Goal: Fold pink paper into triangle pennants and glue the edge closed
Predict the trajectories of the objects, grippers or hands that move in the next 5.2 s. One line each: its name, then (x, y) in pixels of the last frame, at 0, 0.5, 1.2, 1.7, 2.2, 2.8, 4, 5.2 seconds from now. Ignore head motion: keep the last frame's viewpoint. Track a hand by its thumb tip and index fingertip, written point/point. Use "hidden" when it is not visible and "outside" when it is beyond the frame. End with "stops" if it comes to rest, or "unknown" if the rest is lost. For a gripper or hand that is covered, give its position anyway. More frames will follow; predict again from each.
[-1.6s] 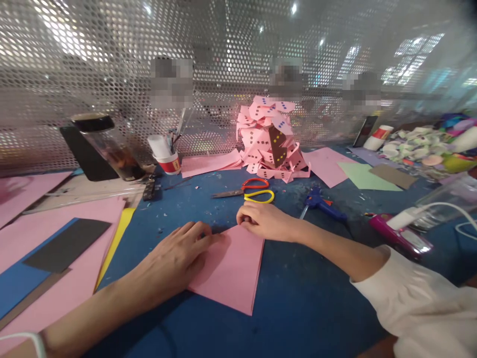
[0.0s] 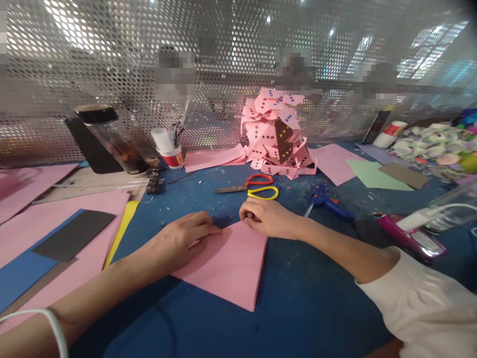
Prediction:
left hand: (206, 233)/(223, 234) (199, 235)/(214, 237) (180, 243)/(198, 243) (183, 241)/(208, 236) (182, 243)/(197, 243) (179, 244)/(194, 246) (168, 253)/(185, 251) (143, 263)/(164, 260)

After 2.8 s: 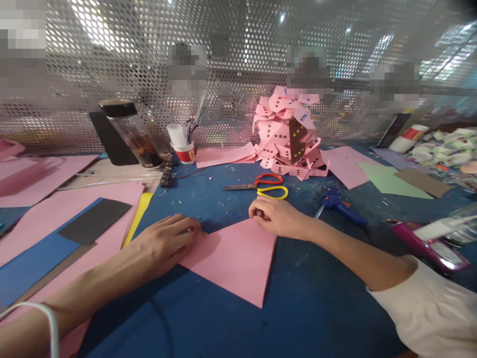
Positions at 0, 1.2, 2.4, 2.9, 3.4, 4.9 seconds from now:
left hand: (190, 237)/(203, 240) (179, 244)/(195, 244) (156, 252)/(175, 251) (147, 253)/(166, 256) (147, 254)/(161, 260) (165, 251)/(182, 248)

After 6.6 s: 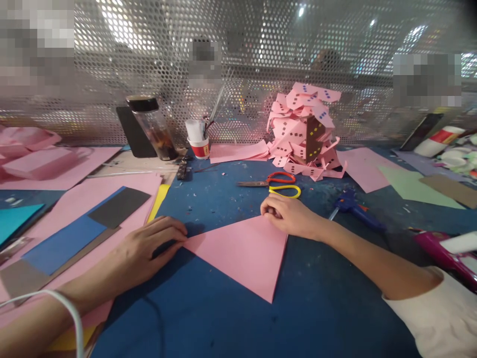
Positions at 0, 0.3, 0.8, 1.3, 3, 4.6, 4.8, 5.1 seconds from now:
pink paper sheet with a diagonal fold: (245, 252) (245, 251) (245, 252) (245, 252) (232, 216) (200, 224) (198, 212) (216, 194)
left hand: (178, 241)/(185, 243) (177, 243)/(188, 244) (177, 246)/(184, 248) (183, 247)/(194, 235) unknown
right hand: (270, 214)/(266, 216) (270, 214)/(266, 216) (270, 214)/(266, 216) (270, 214)/(266, 216) (273, 196)/(273, 197) (262, 203)/(258, 199) (265, 204)/(260, 192) (273, 187)/(275, 179)

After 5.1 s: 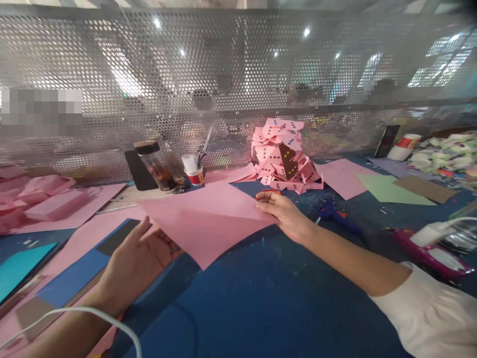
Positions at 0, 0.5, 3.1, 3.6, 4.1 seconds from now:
pink paper sheet with a diagonal fold: (207, 217) (204, 244) hidden hidden hidden
scissors with red and yellow handles: (261, 200) (257, 204) (285, 253) (286, 253) (286, 258)
left hand: (157, 220)/(179, 218) (186, 234)/(186, 231) unknown
right hand: (255, 206)/(258, 198) (256, 206)/(254, 203) (283, 267)/(289, 295) (285, 267)/(290, 296) (285, 274)/(295, 302)

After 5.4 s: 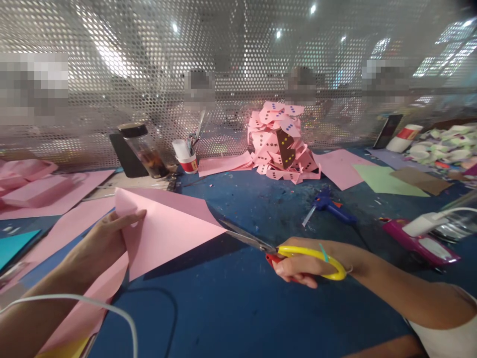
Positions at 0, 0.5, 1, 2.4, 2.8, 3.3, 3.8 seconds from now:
right hand: (275, 271)/(294, 284) (276, 272)/(296, 282) (278, 275)/(297, 280) (277, 274)/(297, 276) stops

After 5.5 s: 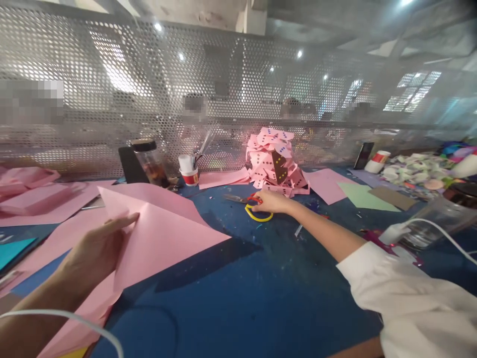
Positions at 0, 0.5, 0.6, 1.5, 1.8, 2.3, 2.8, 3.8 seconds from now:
pink paper sheet with a diagonal fold: (162, 229) (177, 237) (187, 236) (258, 238) (256, 254) (244, 266) (242, 273) (242, 271)
left hand: (144, 221)/(138, 218) (161, 230)/(165, 219) (166, 230)/(169, 222) (197, 220)/(202, 187) (240, 239)/(256, 205) (226, 237)/(228, 246) (230, 244)/(230, 241) (232, 243)/(239, 229)
right hand: (253, 210)/(257, 205) (225, 232)/(217, 210) (229, 222)/(223, 215) (237, 196)/(250, 200) (243, 212)/(252, 209) (242, 222)/(256, 219) (246, 219)/(257, 228) (249, 217)/(258, 224)

